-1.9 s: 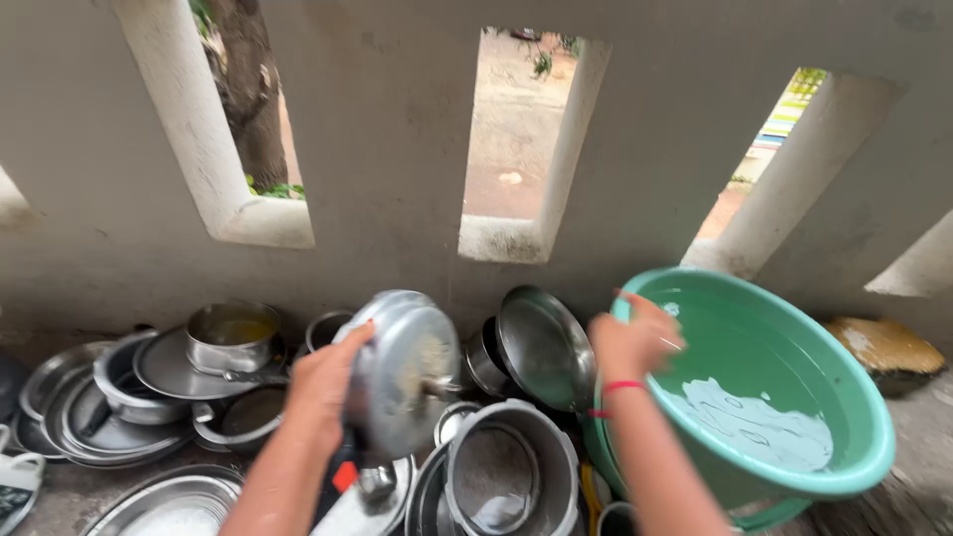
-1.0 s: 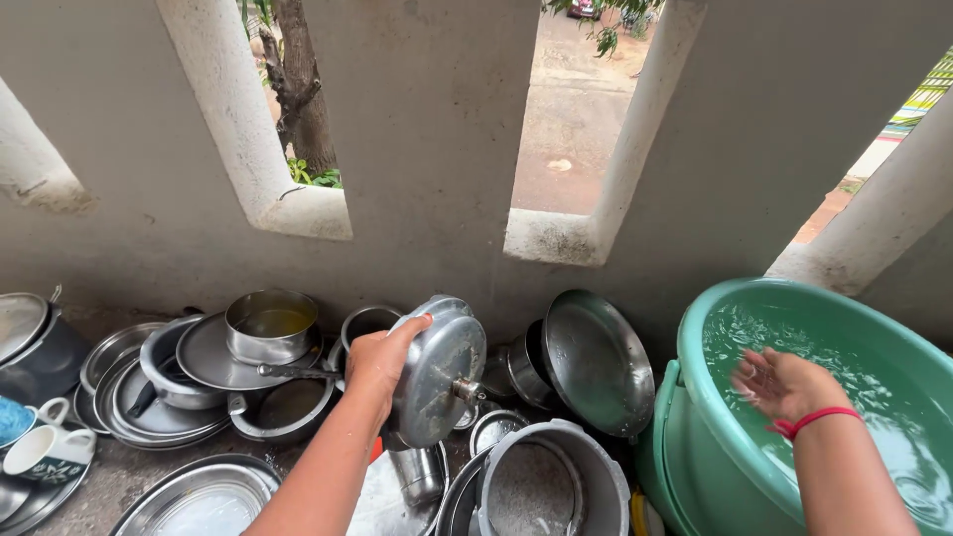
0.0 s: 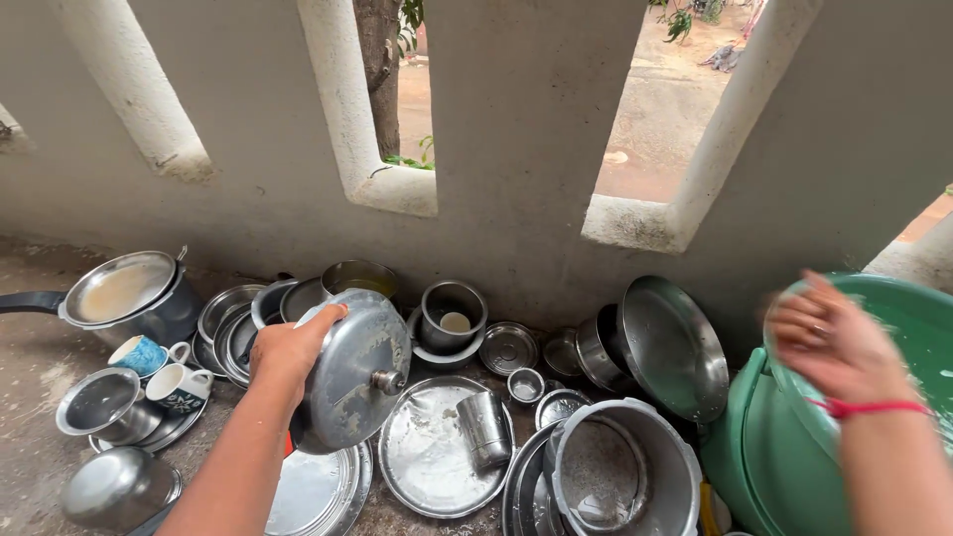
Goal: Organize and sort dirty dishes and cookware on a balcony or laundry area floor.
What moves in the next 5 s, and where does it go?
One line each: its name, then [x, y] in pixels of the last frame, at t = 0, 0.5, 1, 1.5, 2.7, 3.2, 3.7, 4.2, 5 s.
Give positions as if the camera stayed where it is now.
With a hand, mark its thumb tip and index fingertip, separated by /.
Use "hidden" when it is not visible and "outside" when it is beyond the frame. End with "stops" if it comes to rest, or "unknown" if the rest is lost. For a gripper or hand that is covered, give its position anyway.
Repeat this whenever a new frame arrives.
pressure cooker lid: [354, 371] [300, 414] [333, 393] [468, 339] [509, 369] stops
flat steel plate: [444, 447] [444, 447] [444, 447] [444, 447] [429, 465] [389, 476] [342, 489] [326, 486] [232, 460]
steel tumbler: [484, 427] [484, 427] [484, 427] hidden [464, 439] [397, 447] [438, 409] [459, 476] [396, 510]
left hand: [343, 313]/[325, 338] [288, 362]/[275, 393] [308, 341]/[294, 366] [427, 301]/[441, 316] [399, 522]/[382, 514] unknown
right hand: [812, 272]/[829, 311] [353, 304]/[339, 331] [592, 314]/[578, 312] [435, 425]/[466, 404] [466, 431]/[490, 386] [407, 487]/[410, 406] [437, 449]/[453, 374] [451, 516]/[485, 459] [320, 408]/[333, 394]

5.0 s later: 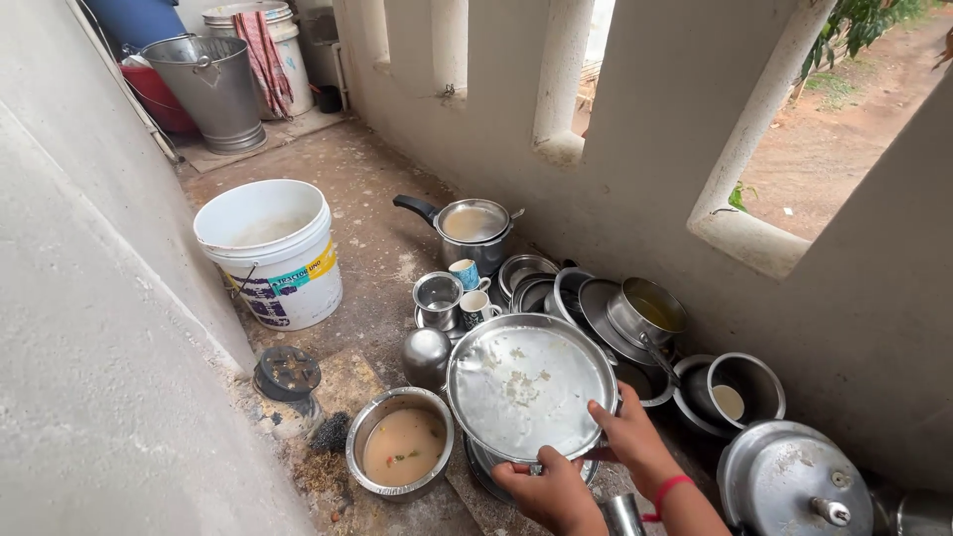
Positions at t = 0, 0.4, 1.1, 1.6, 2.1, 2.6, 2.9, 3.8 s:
flat steel plate: [532, 387] [553, 367] [464, 367] [384, 361] [867, 446] [832, 447] stops
ridged deep steel plate: [533, 431] [533, 431] [533, 431] [533, 431] [533, 431] [538, 432] [528, 436] [555, 398]
large steel plate: [530, 437] [530, 437] [530, 437] [530, 437] [530, 437] [530, 437] [530, 437] [508, 440]
right hand: [607, 390]/[610, 384] [632, 374]/[632, 351] [541, 326]/[535, 293] [463, 391]/[435, 337] [834, 515]/[843, 504] [788, 488]/[758, 489] [573, 469]/[582, 468] [577, 412]/[583, 399]

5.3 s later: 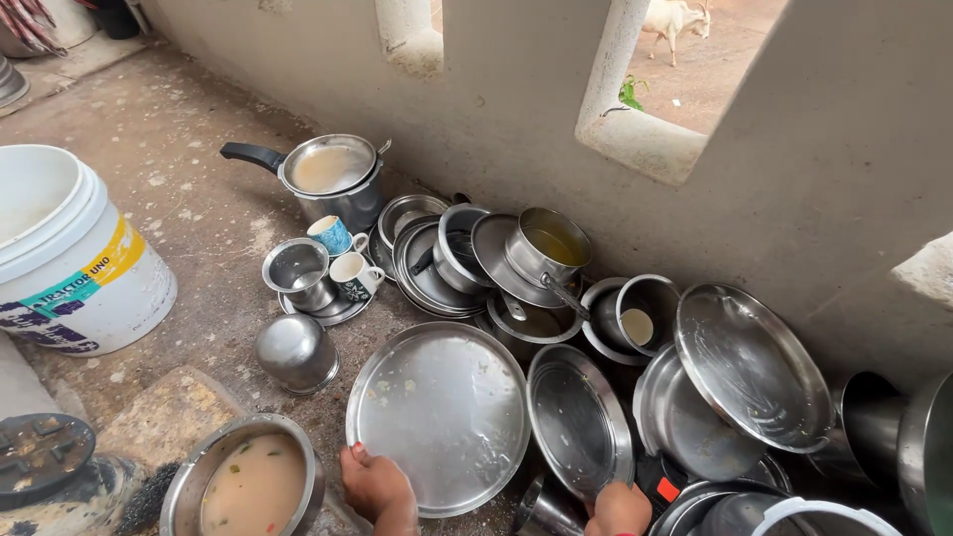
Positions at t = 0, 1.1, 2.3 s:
large steel plate: [438, 418] [483, 407] [257, 405]
left hand: [354, 451]/[366, 452] [395, 469]/[425, 460] unknown

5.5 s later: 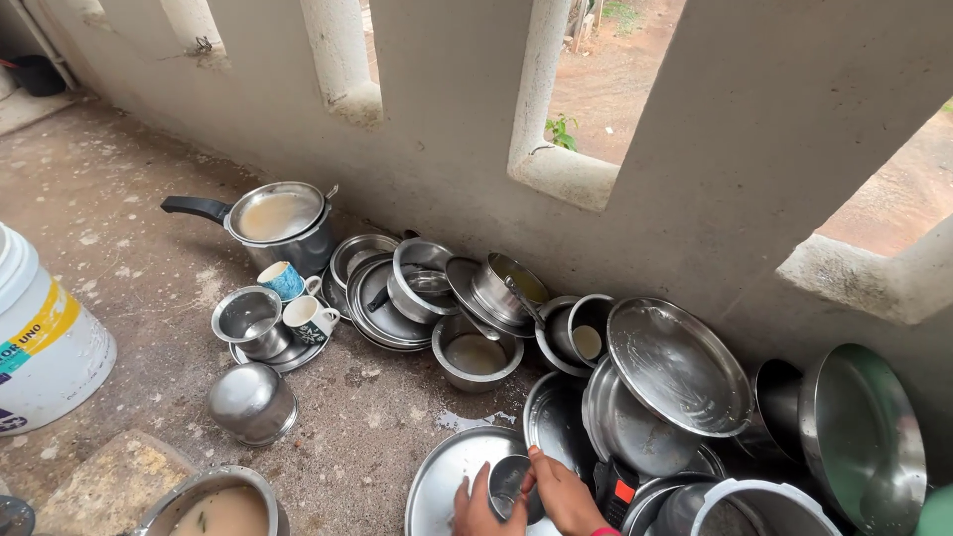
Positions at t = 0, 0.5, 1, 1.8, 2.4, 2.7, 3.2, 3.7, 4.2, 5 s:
flat steel plate: [679, 365] [679, 365] [679, 365] [561, 446] [485, 499] [519, 497] [529, 507] [538, 494] stops
steel tumbler: [514, 487] [448, 456] [444, 461] [412, 446] [566, 514] stops
ridged deep steel plate: [563, 424] [536, 455] [499, 496] hidden hidden hidden hidden hidden hidden hidden
small deep steel pot: [590, 329] [590, 329] [590, 329] [590, 329] [590, 329] [590, 329] [594, 329] [599, 335] [608, 311] [431, 443]
small blue and white cup: [587, 341] [587, 341] [587, 341] [587, 341] [587, 341] [587, 341] [587, 341] [584, 343] [597, 317] [437, 445]
left hand: [517, 493]/[481, 457] [434, 469]/[421, 437] [432, 479]/[417, 447] [402, 460]/[382, 433] [429, 482]/[399, 481] [465, 497]/[444, 521] [461, 496]/[443, 519] [526, 408]/[523, 409] [500, 386]/[503, 392] [414, 471]/[406, 452]

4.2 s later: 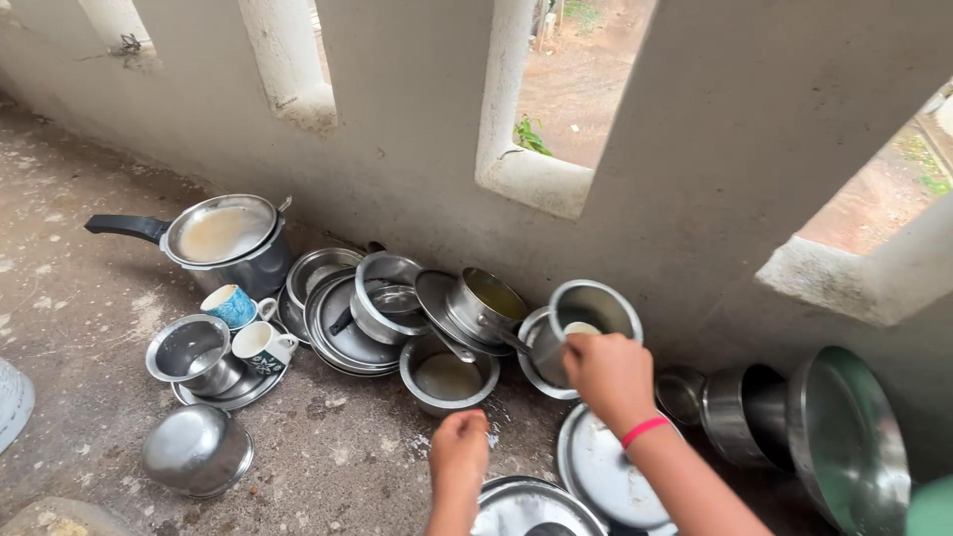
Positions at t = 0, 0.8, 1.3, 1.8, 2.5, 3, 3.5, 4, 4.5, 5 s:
small deep steel pot: [591, 325] [408, 473] [406, 471] [411, 475] [414, 475] [417, 457] [388, 412] [325, 394] [278, 479] [299, 431]
small blue and white cup: [581, 332] [413, 480] [394, 492] [423, 442] [465, 502] outside stops
wide-rimmed metal pot with food scraps: [542, 357] [542, 357] [542, 357] [542, 357] [542, 357] [559, 353] [577, 351] [439, 465] [357, 518] [337, 527]
steel ladle: hidden [533, 356] [533, 356] [533, 356] [533, 356] [533, 356] [552, 384] [476, 487] outside outside
left hand: [479, 411]/[483, 416] [390, 507]/[381, 486] [367, 481]/[381, 485] [365, 474]/[366, 471] [397, 502]/[381, 484] [394, 480]/[383, 455] [364, 436]/[348, 412] [304, 422]/[272, 373] [257, 445]/[301, 418] [342, 422]/[361, 397]
right hand: [565, 350]/[568, 350] [427, 530]/[410, 516] [405, 486]/[395, 481] [444, 413]/[428, 418] outside/[482, 518] [557, 386]/[552, 394] [599, 379]/[600, 386] [489, 425]/[496, 409] [406, 493]/[419, 478] [398, 470]/[388, 455]

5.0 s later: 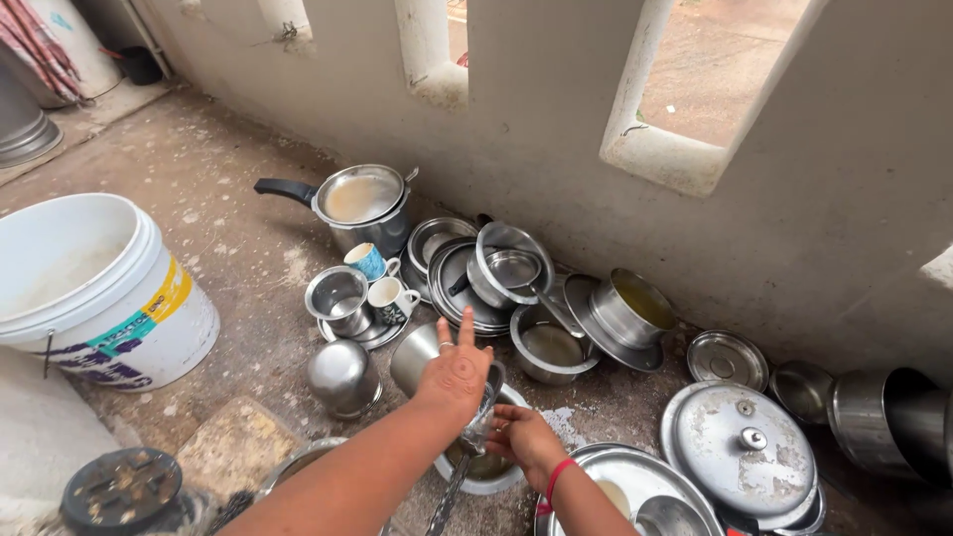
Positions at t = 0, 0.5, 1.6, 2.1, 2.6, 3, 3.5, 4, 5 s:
small deep steel pot: [436, 372] [461, 367] [640, 389] [632, 394] stops
steel ladle: [453, 488] [453, 488] [453, 488] [481, 473] [506, 459] [530, 465] [592, 510] [588, 489] hidden
left hand: [471, 370]/[485, 351] [444, 403]/[502, 385] [498, 451]/[490, 441] [474, 457]/[466, 442] [471, 459]/[460, 449] [467, 446]/[453, 439] [553, 449]/[537, 436] [553, 442]/[549, 442] [518, 318]/[524, 311]
right hand: [506, 422]/[496, 408] [480, 412]/[472, 408] [661, 417]/[656, 403] [604, 409]/[641, 391] [501, 503]/[499, 496] [542, 482]/[546, 465] [656, 518]/[653, 513] [554, 506]/[565, 506] [622, 327]/[645, 326]

